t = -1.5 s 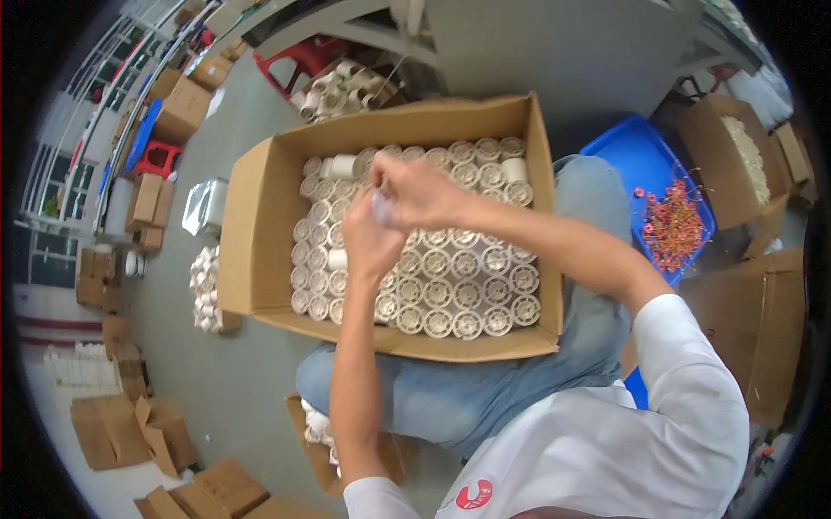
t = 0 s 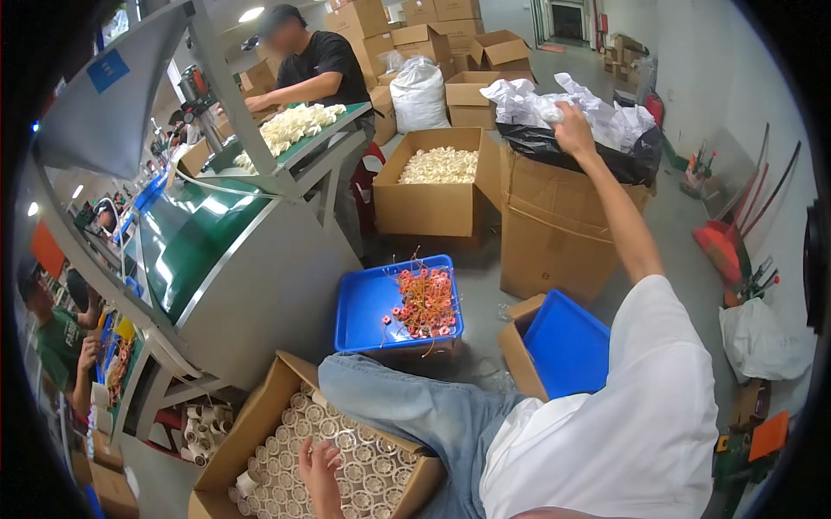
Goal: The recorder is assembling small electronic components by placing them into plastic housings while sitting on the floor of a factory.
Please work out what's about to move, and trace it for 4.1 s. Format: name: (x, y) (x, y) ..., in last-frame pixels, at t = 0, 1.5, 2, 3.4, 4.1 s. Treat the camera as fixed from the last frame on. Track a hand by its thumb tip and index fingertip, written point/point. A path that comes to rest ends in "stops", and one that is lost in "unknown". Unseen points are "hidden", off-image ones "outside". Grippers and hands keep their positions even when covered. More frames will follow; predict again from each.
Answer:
white cylindrical plastic housing: hidden (245, 475) (244, 472) (271, 503) (255, 487)
small component with orange wires: hidden hidden (391, 264) (275, 476) (248, 440)
left hand: (318, 447)/(310, 439) (272, 484)/(255, 467) (259, 477)/(233, 475) (306, 493)/(285, 493) (277, 485)/(261, 493)
right hand: (556, 123)/(557, 107) (417, 282)/(411, 283) (397, 257)/(394, 254) (284, 477)/(275, 478) (253, 440)/(244, 434)

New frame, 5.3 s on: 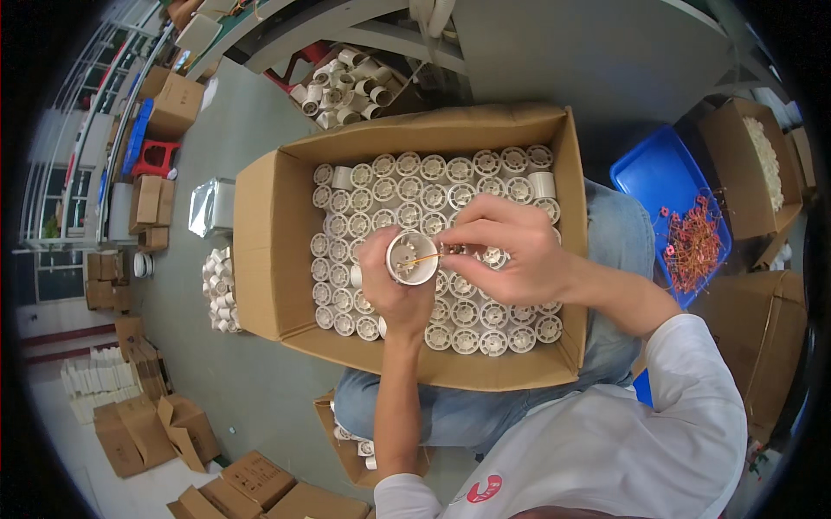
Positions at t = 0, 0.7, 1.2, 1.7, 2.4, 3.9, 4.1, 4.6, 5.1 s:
white cylindrical plastic housing: (412, 258) (450, 245) (453, 245) (459, 246) (515, 54) hidden hidden hidden hidden
white cylindrical plastic housing: hidden hidden hidden hidden hidden (439, 259) (443, 258) (451, 264) (458, 271)
small component with orange wires: (443, 250) (444, 242) (445, 242) (453, 241) (461, 76) hidden hidden hidden hidden
small component with orange wires: hidden hidden hidden hidden hidden hidden hidden (653, 201) (475, 181)
left hand: (436, 245)/(395, 231) (471, 240)/(445, 215) (464, 240)/(445, 218) (463, 242)/(448, 218) (408, 274)/(385, 240) (459, 268)/(448, 229) (466, 268)/(457, 233) (473, 277)/(470, 244) (499, 292)/(478, 251)
right hand: (456, 262)/(452, 245) (462, 249)/(455, 236) (460, 248)/(451, 238) (460, 250)/(454, 242) (541, 64)/(551, 35) (667, 209)/(665, 199) (672, 201)/(670, 196) (657, 196)/(661, 191) (493, 183)/(474, 164)

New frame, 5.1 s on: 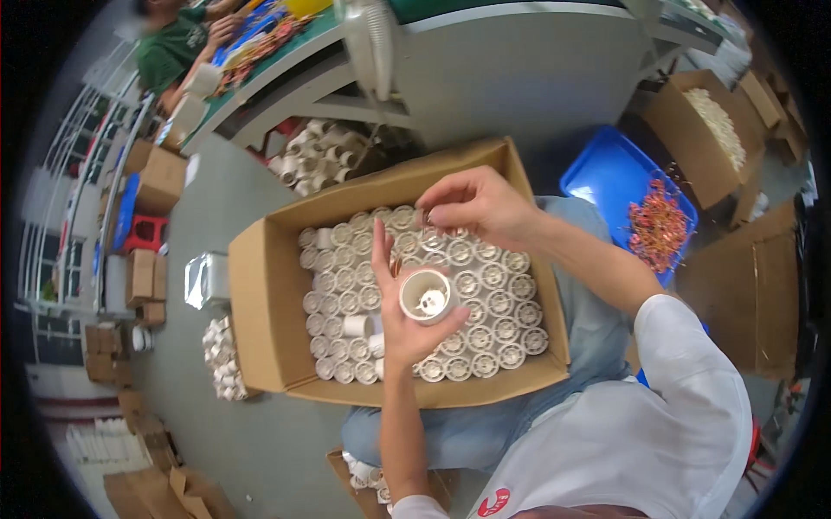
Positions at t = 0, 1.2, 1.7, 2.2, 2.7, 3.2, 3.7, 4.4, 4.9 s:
white cylindrical plastic housing: (426, 296) (366, 292) (371, 288) (407, 287) (416, 289) (424, 292) (420, 295) (451, 129) outside
small component with orange wires: (426, 218) (421, 276) (401, 291) (405, 284) (412, 289) (417, 292) (413, 296) (414, 164) hidden
left hand: (465, 307)/(441, 276) (393, 276)/(360, 268) (391, 270)/(359, 263) (418, 280)/(394, 261) (436, 287)/(412, 268) (440, 291)/(422, 273) (432, 291)/(416, 272) (412, 304)/(389, 274) (411, 306)/(381, 298)
right hand: (440, 216)/(423, 205) (439, 281)/(433, 267) (435, 301)/(427, 291) (418, 292)/(409, 279) (424, 292)/(414, 283) (430, 295)/(421, 292) (423, 297)/(414, 292) (467, 130)/(472, 94) outside

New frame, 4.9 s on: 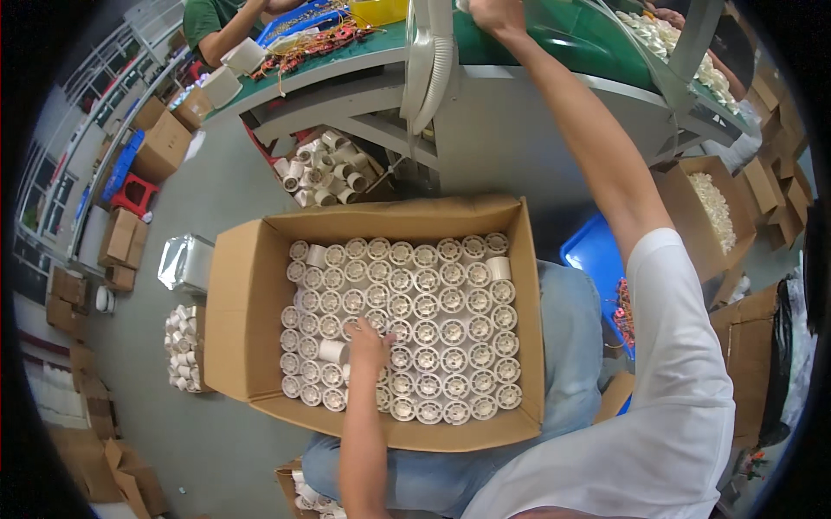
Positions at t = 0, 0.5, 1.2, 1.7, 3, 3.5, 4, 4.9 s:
small component with orange wires: hidden hidden (628, 270) (569, 235) (414, 309) (401, 316) (409, 321) (404, 328)
left hand: (393, 337)/(365, 323) (374, 330)/(353, 322) (380, 338)/(349, 325) (401, 355)/(401, 285) (415, 318)/(378, 295) (418, 320)/(381, 297) (420, 321)/(408, 298) (421, 321)/(410, 304)
right hand: outside (565, 93)/(573, 69) (630, 271)/(629, 264) (585, 239)/(579, 220) (447, 310)/(433, 298) (437, 313)/(420, 306) (421, 333)/(412, 320) (419, 333)/(413, 326)

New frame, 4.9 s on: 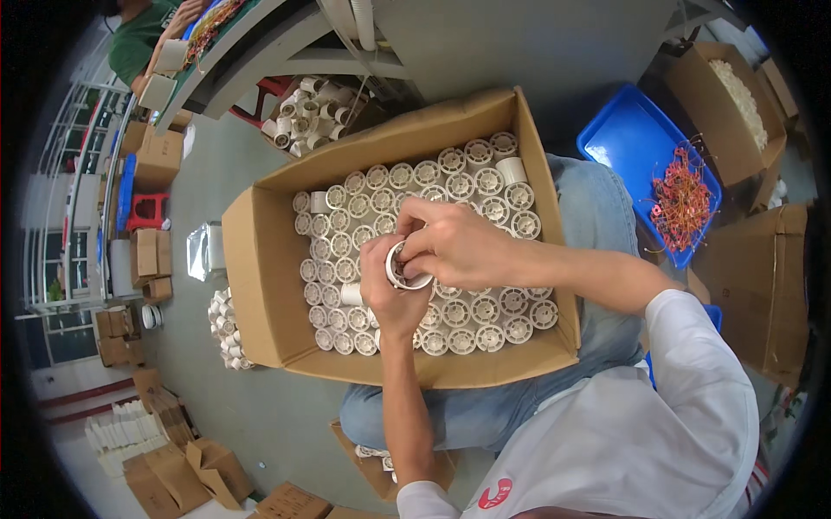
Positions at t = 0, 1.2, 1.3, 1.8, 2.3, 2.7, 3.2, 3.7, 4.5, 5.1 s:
white cylindrical plastic housing: hidden hidden hidden hidden (335, 244) (369, 258) (382, 257) (400, 257) (402, 271) (375, 260)
small component with orange wires: hidden hidden hidden hidden hidden hidden (683, 135) (646, 101) (385, 206) (380, 248)
left hand: (424, 251)/(403, 237) (447, 282)/(409, 270) (447, 280)/(411, 269) (424, 281)/(395, 268) (322, 274)/(331, 222) (378, 256)/(379, 232) (401, 256)/(398, 230) (429, 266)/(414, 229) (434, 279)/(409, 254) (409, 247)/(368, 232)
right hand: (418, 267)/(411, 260) outside outside (634, 135)/(630, 121) (658, 180)/(655, 166) (676, 169)/(665, 146) (700, 135)/(686, 115) (657, 98)/(645, 85) (395, 200)/(384, 197) (406, 240)/(381, 232)

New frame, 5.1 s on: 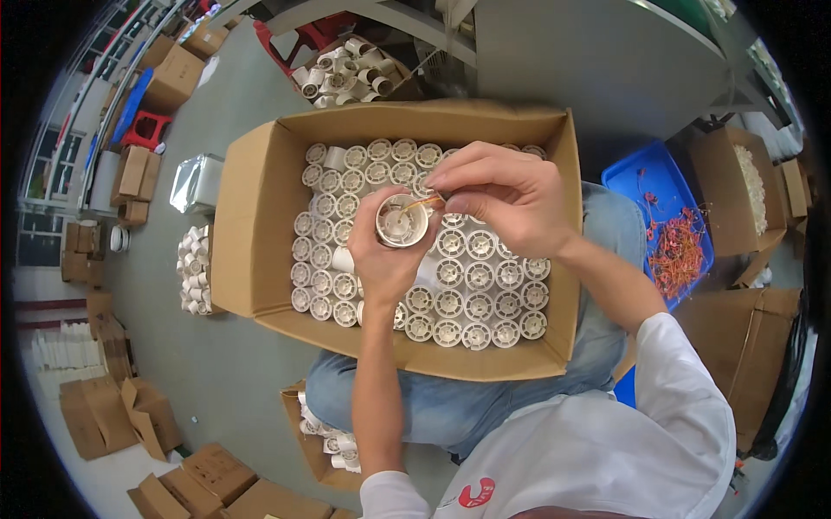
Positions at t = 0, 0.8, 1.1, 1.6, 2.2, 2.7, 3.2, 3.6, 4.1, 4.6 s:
white cylindrical plastic housing: (401, 221) (420, 222) (426, 226) (420, 224) (417, 215) outside hidden hidden hidden hidden
white cylindrical plastic housing: hidden hidden hidden hidden hidden hidden hidden hidden (434, 207) (388, 228)
small component with orange wires: (432, 201) (418, 220) (421, 226) (415, 223) (414, 215) outside hidden hidden hidden hidden
small component with orange wires: hidden hidden hidden hidden hidden hidden hidden hidden (671, 157) (480, 165)
left hand: (438, 217)/(404, 189) (437, 223)/(418, 192) (440, 224)/(426, 193) (431, 221)/(415, 192) (439, 218)/(409, 183) (471, 267)/(433, 246) (476, 283)/(443, 274) (464, 284)/(434, 270) (431, 234)/(429, 198) (405, 228)/(402, 194)
right hand: (459, 203)/(443, 185) (433, 225)/(429, 216) (434, 234)/(425, 219) (425, 233)/(419, 221) (428, 229)/(419, 207) outside unknown

